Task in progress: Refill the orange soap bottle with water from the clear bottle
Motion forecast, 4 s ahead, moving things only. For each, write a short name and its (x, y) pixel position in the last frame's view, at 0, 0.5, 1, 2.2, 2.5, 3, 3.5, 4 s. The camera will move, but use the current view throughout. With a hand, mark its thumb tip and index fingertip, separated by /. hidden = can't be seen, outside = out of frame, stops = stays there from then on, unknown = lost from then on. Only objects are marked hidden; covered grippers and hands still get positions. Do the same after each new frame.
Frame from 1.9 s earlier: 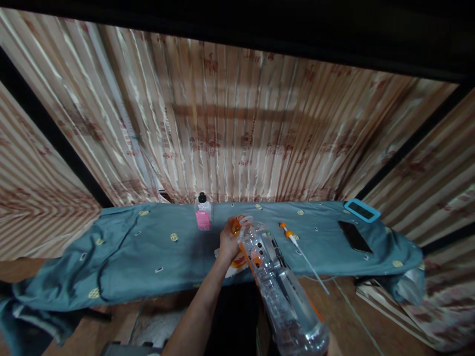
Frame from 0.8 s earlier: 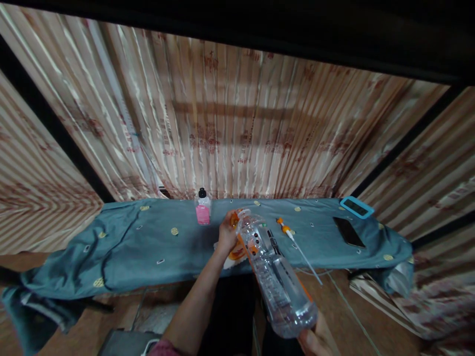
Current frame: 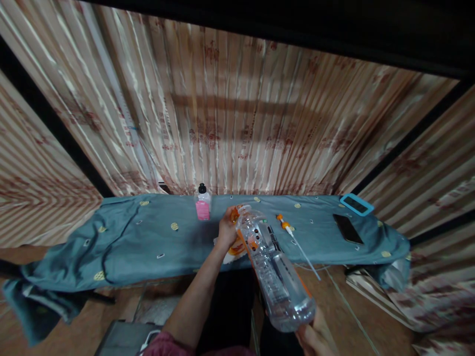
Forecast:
right hand: (305, 325)/(293, 290) (303, 323)/(296, 295) (304, 324)/(296, 294) (306, 329)/(294, 281) (306, 329)/(295, 283) (307, 331)/(291, 279) stops

